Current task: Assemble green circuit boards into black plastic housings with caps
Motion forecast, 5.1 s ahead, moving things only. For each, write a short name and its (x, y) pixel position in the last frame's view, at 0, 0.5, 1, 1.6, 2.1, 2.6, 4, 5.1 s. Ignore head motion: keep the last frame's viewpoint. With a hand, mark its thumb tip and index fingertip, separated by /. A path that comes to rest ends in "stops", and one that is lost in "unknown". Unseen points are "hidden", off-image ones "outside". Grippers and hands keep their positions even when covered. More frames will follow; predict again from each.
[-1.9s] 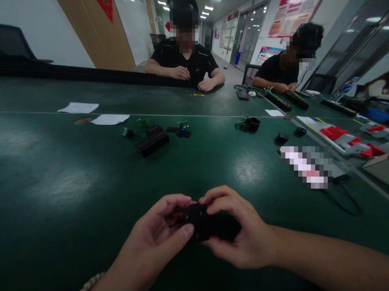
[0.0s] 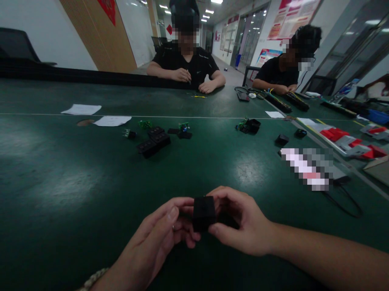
black plug adapter housing: (204, 213) (206, 213) (203, 217) (198, 219) (200, 217) (198, 218) (199, 225) (198, 224)
left hand: (185, 209)/(198, 207) (189, 215)/(200, 209) (192, 233)/(198, 207) (195, 233)/(194, 214) (192, 234)/(194, 214) (192, 226)/(192, 209) (192, 216)/(189, 202) (197, 227)/(192, 211)
right hand: (209, 236)/(205, 208) (210, 230)/(207, 213) (212, 232)/(205, 221) (211, 241)/(204, 203) (207, 231)/(202, 207) (205, 237)/(200, 206) (208, 250)/(201, 204) (207, 250)/(200, 227)

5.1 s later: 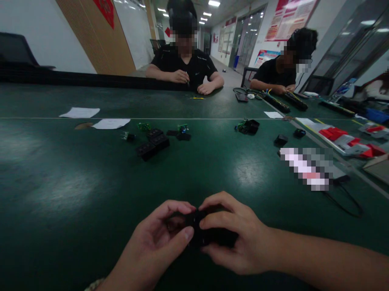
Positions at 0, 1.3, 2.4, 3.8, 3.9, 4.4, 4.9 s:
left hand: (196, 230)/(192, 214) (182, 214)/(191, 210) (193, 238)/(187, 226) (186, 219)/(191, 206) (188, 221)/(192, 207) (193, 232)/(191, 210) (194, 235)/(192, 212)
right hand: (207, 253)/(199, 231) (216, 245)/(201, 210) (210, 243)/(213, 210) (212, 253)/(210, 207) (211, 257)/(208, 207) (208, 266)/(200, 212) (205, 249)/(201, 209)

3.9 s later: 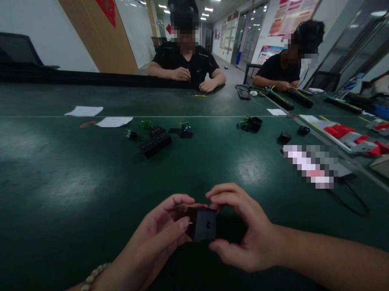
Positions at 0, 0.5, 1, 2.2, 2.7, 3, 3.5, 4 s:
black plug adapter housing: (202, 224) (202, 224) (204, 219) (203, 216) stops
left hand: (191, 217)/(195, 203) (197, 228)/(194, 206) (198, 231)/(195, 208) (193, 219)/(197, 205) (198, 221)/(195, 206) (195, 228)/(193, 214) (197, 230)/(196, 201) (196, 227)/(194, 197)
right hand: (215, 252)/(211, 204) (211, 261)/(204, 209) (208, 244)/(204, 206) (218, 229)/(206, 212) (216, 241)/(206, 196) (212, 239)/(207, 193) (213, 231)/(207, 196) (212, 234)/(207, 193)

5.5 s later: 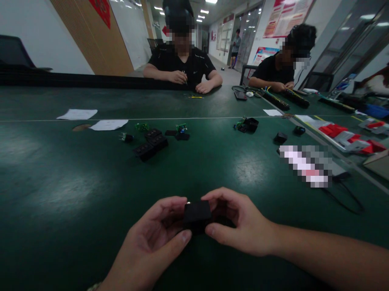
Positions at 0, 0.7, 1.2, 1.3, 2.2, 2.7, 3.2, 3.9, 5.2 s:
left hand: (194, 229)/(186, 205) (195, 229)/(189, 209) (195, 228)/(188, 208) (195, 230)/(188, 207) (192, 225)/(189, 203) (192, 235)/(187, 213) (194, 239)/(189, 210) (192, 236)/(186, 207) (179, 215)/(186, 214)
right hand: (206, 240)/(201, 205) (205, 241)/(200, 211) (205, 244)/(202, 212) (206, 244)/(203, 214) (216, 232)/(203, 219) (211, 232)/(203, 201) (211, 231)/(198, 227) (212, 227)/(202, 217) (207, 259)/(198, 205)

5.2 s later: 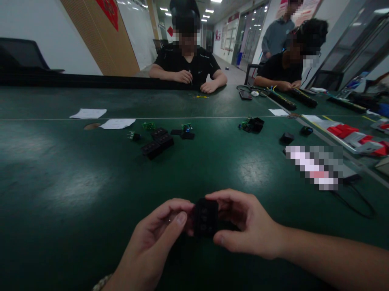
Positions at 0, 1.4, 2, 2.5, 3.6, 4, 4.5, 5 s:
black plug adapter housing: (206, 218) (214, 223) (214, 229) (213, 229) (208, 230) (208, 222) (208, 224) (207, 216)
left hand: (186, 212)/(193, 212) (209, 253)/(207, 212) (209, 253)/(212, 215) (208, 243)/(207, 210) (207, 249)/(206, 224) (200, 224)/(204, 220) (181, 204)/(193, 205) (202, 230)/(199, 212)
right hand: (213, 255)/(204, 203) (206, 232)/(207, 212) (210, 212)/(212, 217) (212, 253)/(209, 208) (213, 231)/(219, 219) (209, 234)/(214, 217) (214, 216)/(212, 218) (212, 231)/(211, 203)

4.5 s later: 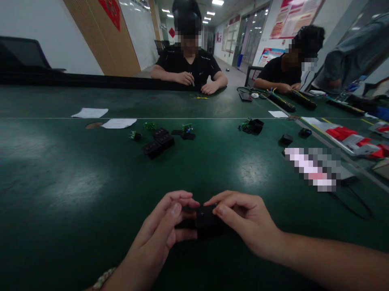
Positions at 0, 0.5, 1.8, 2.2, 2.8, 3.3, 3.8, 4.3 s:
black plug adapter housing: (208, 221) (208, 214) (206, 217) (209, 218) (202, 223) (203, 217) (205, 213) (202, 210)
left hand: (182, 202)/(194, 203) (202, 228)/(199, 210) (201, 226)/(202, 210) (200, 232)/(205, 217) (200, 238)/(200, 221) (198, 229)/(197, 211) (197, 213)/(196, 198) (198, 220)/(195, 202)
right hand: (214, 214)/(212, 216) (212, 229)/(211, 202) (214, 227)/(206, 207) (210, 227)/(206, 212) (209, 230)/(202, 218) (212, 227)/(203, 207) (216, 229)/(209, 200) (215, 230)/(207, 193)

